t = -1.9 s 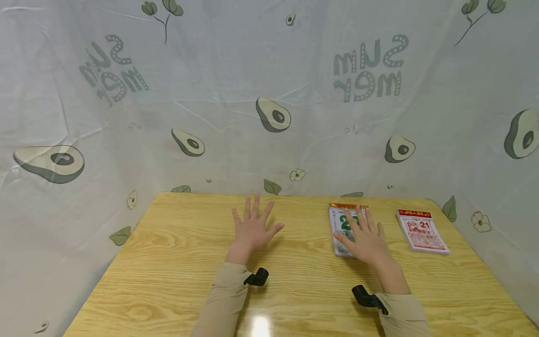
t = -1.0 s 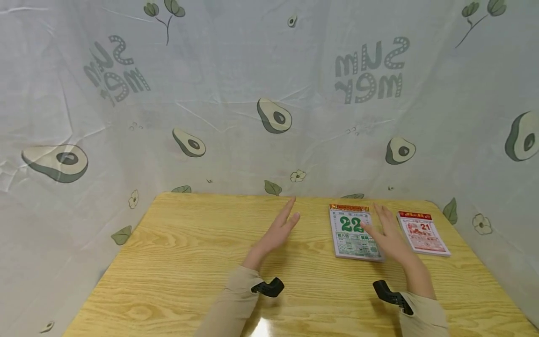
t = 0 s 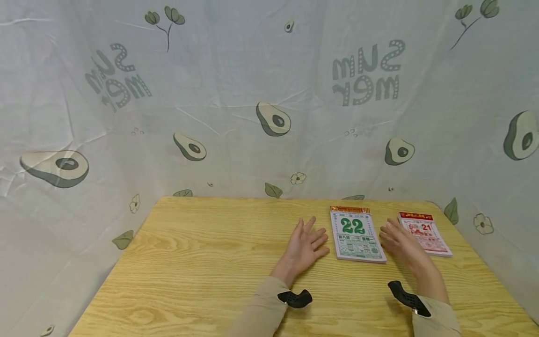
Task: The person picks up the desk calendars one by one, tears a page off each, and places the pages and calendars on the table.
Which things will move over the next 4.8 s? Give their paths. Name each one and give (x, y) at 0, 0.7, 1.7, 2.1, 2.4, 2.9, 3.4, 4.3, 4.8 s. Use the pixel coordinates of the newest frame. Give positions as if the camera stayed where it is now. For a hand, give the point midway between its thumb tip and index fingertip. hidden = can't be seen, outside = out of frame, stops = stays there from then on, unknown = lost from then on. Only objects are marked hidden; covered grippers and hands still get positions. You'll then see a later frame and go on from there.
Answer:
green tear-off calendar: (356, 234) (356, 234) (358, 235) (355, 235) (354, 235) (354, 237) (353, 238) (350, 232) (345, 223)
left hand: (313, 218) (321, 220) (324, 221) (324, 221) (327, 223) (340, 232) (341, 236) (335, 231) (326, 223)
right hand: (393, 222) (389, 224) (393, 224) (392, 223) (392, 222) (391, 222) (391, 221) (387, 215) (383, 210)

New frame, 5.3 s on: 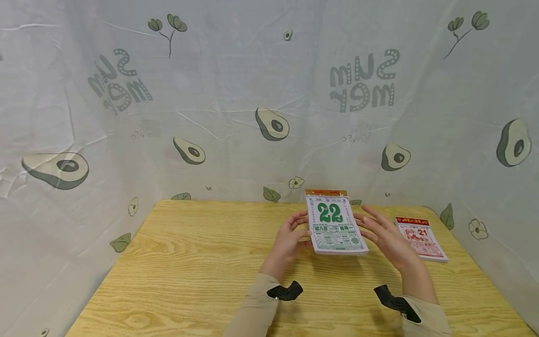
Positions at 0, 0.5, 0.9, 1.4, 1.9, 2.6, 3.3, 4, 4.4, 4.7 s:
green tear-off calendar: (334, 222) (324, 216) (316, 213) (309, 213) (305, 214) (302, 217) (303, 219) (307, 219) stops
left hand: (315, 222) (305, 216) (297, 214) (291, 213) (286, 209) (285, 212) (286, 214) stops
right hand: (368, 212) (356, 211) (346, 212) (339, 214) (334, 216) (329, 218) (319, 224) (295, 247) stops

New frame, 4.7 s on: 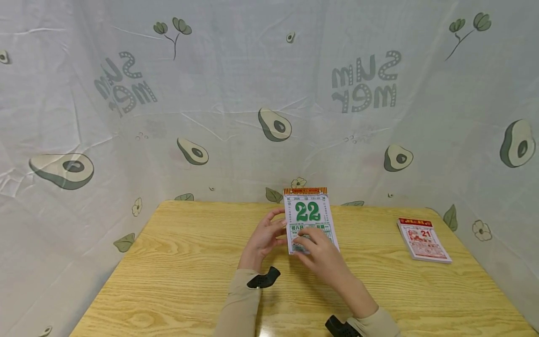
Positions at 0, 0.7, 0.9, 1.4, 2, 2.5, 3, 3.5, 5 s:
left hand: (292, 215) (292, 215) (292, 214) (293, 213) (293, 213) (295, 215) (299, 218) stops
right hand: (299, 248) (302, 247) (303, 247) (302, 247) (305, 244) (310, 239) (315, 234) (320, 229) (330, 224)

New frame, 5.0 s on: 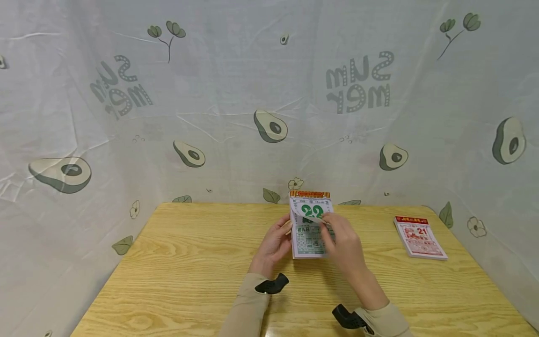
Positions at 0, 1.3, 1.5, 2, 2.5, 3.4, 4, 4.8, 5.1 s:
green tear-off calendar: (312, 227) (319, 226) (320, 227) (319, 229) (321, 230) stops
calendar page with green 22: (312, 213) (312, 195) (312, 192) (312, 186) (316, 181) (322, 182) (324, 183) (329, 184) (329, 184)
right hand: (326, 223) (324, 186) (323, 184) (322, 173) (321, 162) (327, 160) (331, 161) (341, 161) (341, 161)

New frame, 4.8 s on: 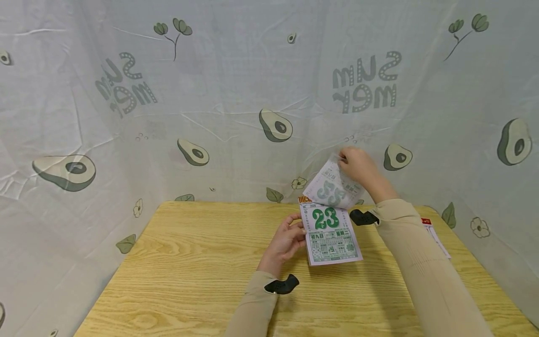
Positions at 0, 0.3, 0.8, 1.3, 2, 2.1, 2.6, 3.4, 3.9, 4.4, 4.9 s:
green tear-off calendar: (329, 230) (329, 230) (329, 230) (319, 223) stops
calendar page with green 22: (334, 183) (334, 183) (335, 183) (342, 179) (341, 179) (342, 179) (343, 179) (345, 177) (348, 177) (348, 180) (349, 182)
left hand: (310, 224) (310, 224) (309, 224) (300, 221) stops
right hand: (346, 161) (346, 161) (351, 161) (365, 160) (365, 158) (365, 159) (368, 159) (371, 159) (374, 160) (375, 164) (377, 168)

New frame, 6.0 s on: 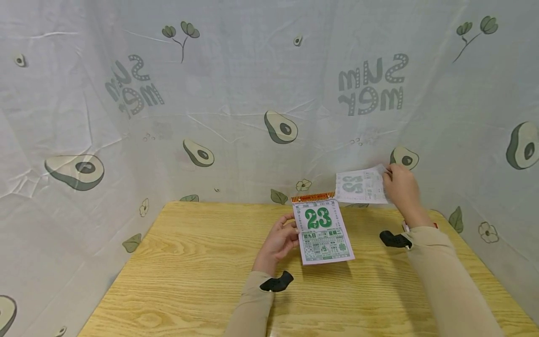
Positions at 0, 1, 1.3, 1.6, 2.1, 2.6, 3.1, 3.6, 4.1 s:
green tear-off calendar: (322, 227) (324, 230) (324, 229) (315, 225) (312, 225) (306, 223) (295, 222) (283, 225) (271, 226)
calendar page with green 22: (361, 185) (363, 185) (365, 184) (379, 190) (379, 183) (374, 186) (363, 197) (351, 205) (332, 212)
left hand: (304, 223) (306, 224) (304, 224) (298, 221) (295, 220) (289, 218) (278, 217) (266, 220) (255, 220)
right hand: (391, 173) (394, 172) (398, 171) (406, 169) (395, 172) (390, 177) (377, 183) (362, 192) (345, 200)

